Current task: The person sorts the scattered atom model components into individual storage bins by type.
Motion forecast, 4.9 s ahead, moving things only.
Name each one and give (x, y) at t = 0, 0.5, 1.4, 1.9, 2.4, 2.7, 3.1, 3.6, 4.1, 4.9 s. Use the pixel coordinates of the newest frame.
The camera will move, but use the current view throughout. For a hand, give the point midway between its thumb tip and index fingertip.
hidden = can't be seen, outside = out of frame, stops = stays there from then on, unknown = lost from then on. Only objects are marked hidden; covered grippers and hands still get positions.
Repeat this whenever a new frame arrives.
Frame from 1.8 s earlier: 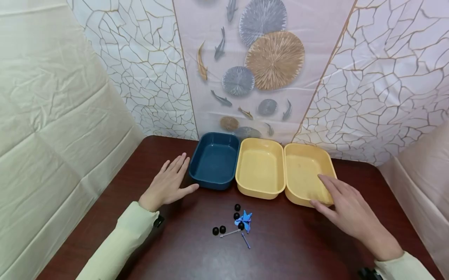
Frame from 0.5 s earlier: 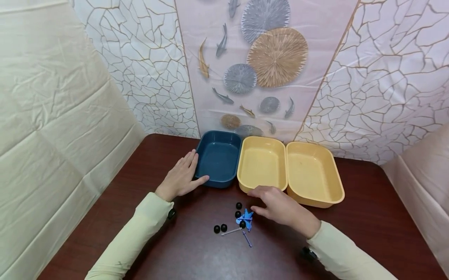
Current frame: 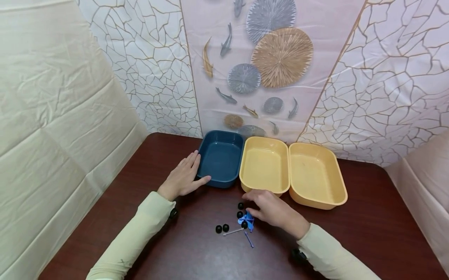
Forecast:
black atom ball: (241, 205) (241, 205) (240, 206) (242, 201) (241, 182) (236, 173) (230, 165) (227, 163) (223, 164) (219, 172)
right hand: (248, 203) (244, 205) (245, 206) (245, 202) (244, 182) (239, 175) (235, 166) (232, 164) (228, 166) (224, 161)

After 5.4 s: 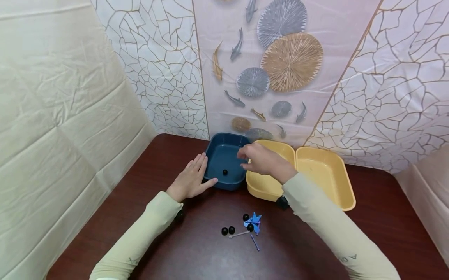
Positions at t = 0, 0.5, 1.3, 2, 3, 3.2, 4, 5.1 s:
black atom ball: (246, 217) (246, 217) (246, 217) (246, 217) (245, 213) (245, 209) (242, 184) (233, 163)
right hand: (243, 163) (254, 177) (252, 209) (248, 216) (248, 213) (248, 210) (245, 184) (237, 165)

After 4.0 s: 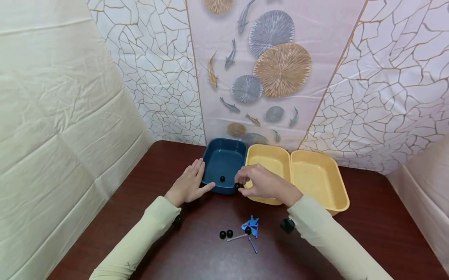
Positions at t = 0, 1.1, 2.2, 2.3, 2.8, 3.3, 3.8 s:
black atom ball: (237, 186) (229, 165) (229, 175) stops
right hand: (241, 187) (233, 168) (232, 166) (234, 166) (248, 175) (254, 200) (254, 222)

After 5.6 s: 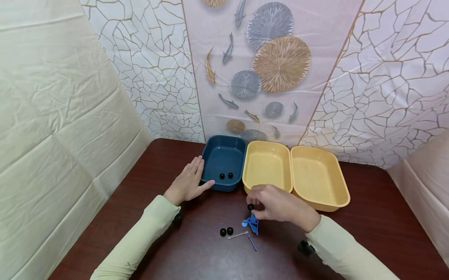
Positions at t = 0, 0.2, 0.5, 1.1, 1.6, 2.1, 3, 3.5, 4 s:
black atom ball: (250, 207) (248, 198) (243, 183) (233, 169) (228, 162) (225, 164) (217, 169) stops
right hand: (254, 208) (252, 199) (247, 186) (238, 171) (232, 163) (228, 164) (233, 168) (239, 191) (237, 211)

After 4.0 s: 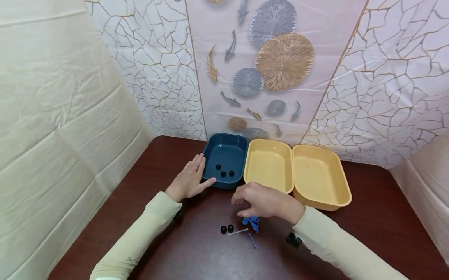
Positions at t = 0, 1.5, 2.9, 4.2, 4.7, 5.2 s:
black atom ball: (230, 228) (231, 226) (234, 177) (227, 162) (224, 170) (224, 170)
right hand: (238, 210) (236, 227) (239, 179) (232, 162) (231, 161) (233, 168)

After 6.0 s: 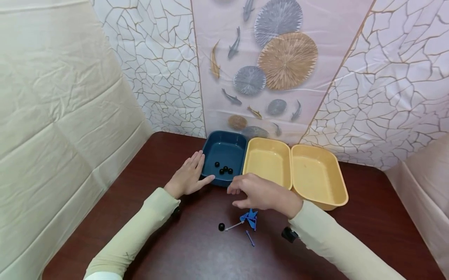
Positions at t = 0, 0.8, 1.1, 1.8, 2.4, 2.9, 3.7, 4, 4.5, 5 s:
black atom ball: (222, 226) (222, 226) (221, 226) (227, 211) (231, 181) (228, 165) (230, 164) (222, 167) stops
right hand: (234, 199) (226, 225) (224, 228) (230, 212) (234, 183) (231, 167) (233, 160) (236, 158) (247, 169) (259, 188)

